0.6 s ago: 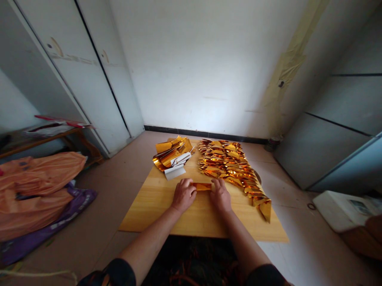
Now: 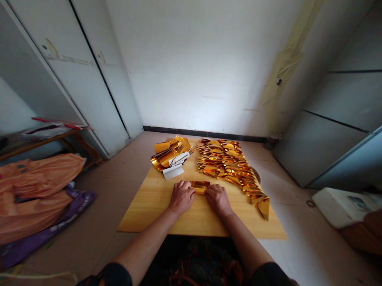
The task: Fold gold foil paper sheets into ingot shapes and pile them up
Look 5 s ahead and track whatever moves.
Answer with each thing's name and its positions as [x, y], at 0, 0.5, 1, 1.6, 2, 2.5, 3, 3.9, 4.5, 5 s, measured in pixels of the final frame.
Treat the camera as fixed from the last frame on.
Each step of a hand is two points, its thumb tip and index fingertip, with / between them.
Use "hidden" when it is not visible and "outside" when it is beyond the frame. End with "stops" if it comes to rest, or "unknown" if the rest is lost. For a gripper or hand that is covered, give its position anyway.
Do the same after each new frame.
left hand: [193, 194]/[196, 193] [192, 188]/[193, 191] [192, 188]/[189, 190] [191, 188]/[189, 188] [195, 189]/[196, 192] [194, 196]/[196, 196] [193, 196]/[195, 195] [189, 194]/[193, 195] [195, 195]/[194, 197] [192, 194]/[193, 180]
right hand: [206, 193]/[204, 194] [207, 187]/[208, 190] [207, 187]/[209, 188] [206, 187]/[210, 188] [210, 188]/[208, 188] [206, 186]/[206, 188] [204, 190]/[207, 188] [213, 188]/[208, 187] [213, 194]/[209, 196] [211, 192]/[209, 188]

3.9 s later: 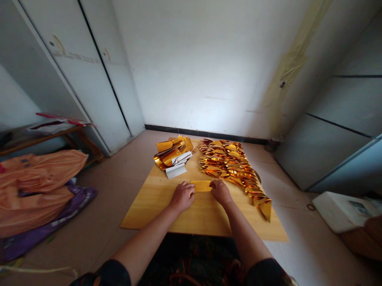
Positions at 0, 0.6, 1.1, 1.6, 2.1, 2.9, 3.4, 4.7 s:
gold foil paper sheet with white back: [202, 187] [203, 189] [201, 189] [202, 190] [202, 194] [202, 193] [200, 196] [203, 197]
left hand: [191, 194]/[195, 195] [197, 195]/[195, 196] [194, 193]/[196, 180] [194, 195]/[197, 192] [191, 202]/[198, 196] [194, 196]/[197, 197] [194, 197]/[195, 198] [200, 205]/[202, 200]
right hand: [214, 188]/[210, 187] [214, 194]/[210, 196] [212, 192]/[211, 188] [214, 193]/[208, 193] [213, 196]/[209, 197] [208, 189]/[205, 182] [204, 195]/[201, 193] [209, 202]/[207, 200]

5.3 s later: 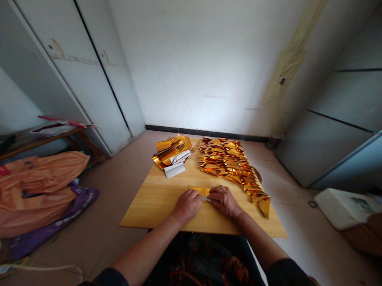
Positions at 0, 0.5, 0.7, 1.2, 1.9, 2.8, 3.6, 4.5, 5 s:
gold foil paper sheet with white back: [203, 195] [202, 193] [202, 193] [202, 193] [200, 189] [200, 190] [199, 188] stops
left hand: [199, 201]/[200, 202] [198, 204]/[200, 204] [197, 205]/[201, 204] [201, 208]/[205, 202] [196, 195]/[197, 195] [195, 196]/[198, 198] [198, 198]/[198, 200] [192, 204]/[197, 204] [191, 204]/[196, 204]
right hand: [211, 201]/[207, 200] [207, 195]/[208, 196] [206, 196]/[208, 196] [207, 196]/[208, 195] [204, 203]/[200, 202] [204, 201]/[200, 200] [205, 198]/[200, 197] [200, 193]/[201, 194] [198, 193]/[200, 194]

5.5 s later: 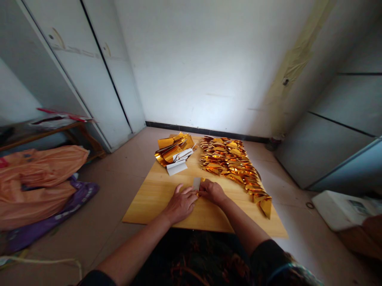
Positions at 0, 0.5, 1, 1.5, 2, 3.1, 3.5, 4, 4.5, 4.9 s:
left hand: [192, 202]/[199, 199] [194, 203]/[201, 200] [197, 201]/[200, 201] [191, 190]/[191, 194] [195, 194]/[195, 195] [195, 194]/[196, 193] [194, 193]/[196, 194] [193, 195]/[196, 194] stops

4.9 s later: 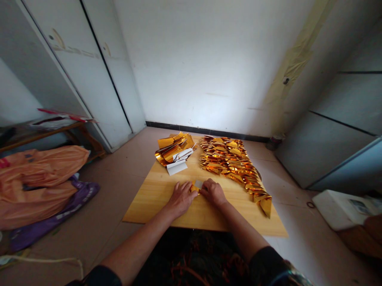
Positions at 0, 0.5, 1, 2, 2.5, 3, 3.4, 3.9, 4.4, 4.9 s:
right hand: [202, 189]/[204, 190] [203, 187]/[204, 190] [205, 188]/[203, 188] [200, 202]/[198, 204] [202, 203]/[199, 198] [198, 199]/[195, 200] [200, 198]/[197, 199] [198, 194]/[197, 196] [198, 194]/[198, 194] [203, 193]/[201, 192]

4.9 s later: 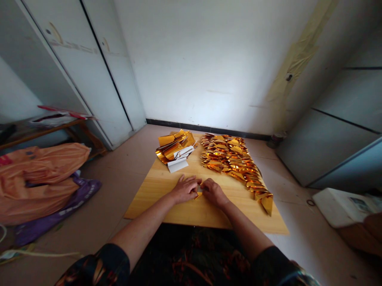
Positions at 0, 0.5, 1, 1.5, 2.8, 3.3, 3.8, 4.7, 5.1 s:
left hand: [196, 195]/[196, 194] [197, 190]/[197, 188] [188, 191]/[194, 189] [194, 189]/[195, 187] [192, 191]/[196, 184] [194, 186]/[195, 186] [195, 190]/[195, 192] [194, 182]/[197, 181] [194, 183]/[197, 182]
right hand: [204, 191]/[202, 190] [207, 192]/[202, 192] [198, 193]/[199, 196] [199, 191]/[201, 192] [203, 187]/[203, 189] [204, 188]/[206, 190] [206, 190]/[206, 194] [209, 185]/[210, 188] [209, 186]/[210, 188]

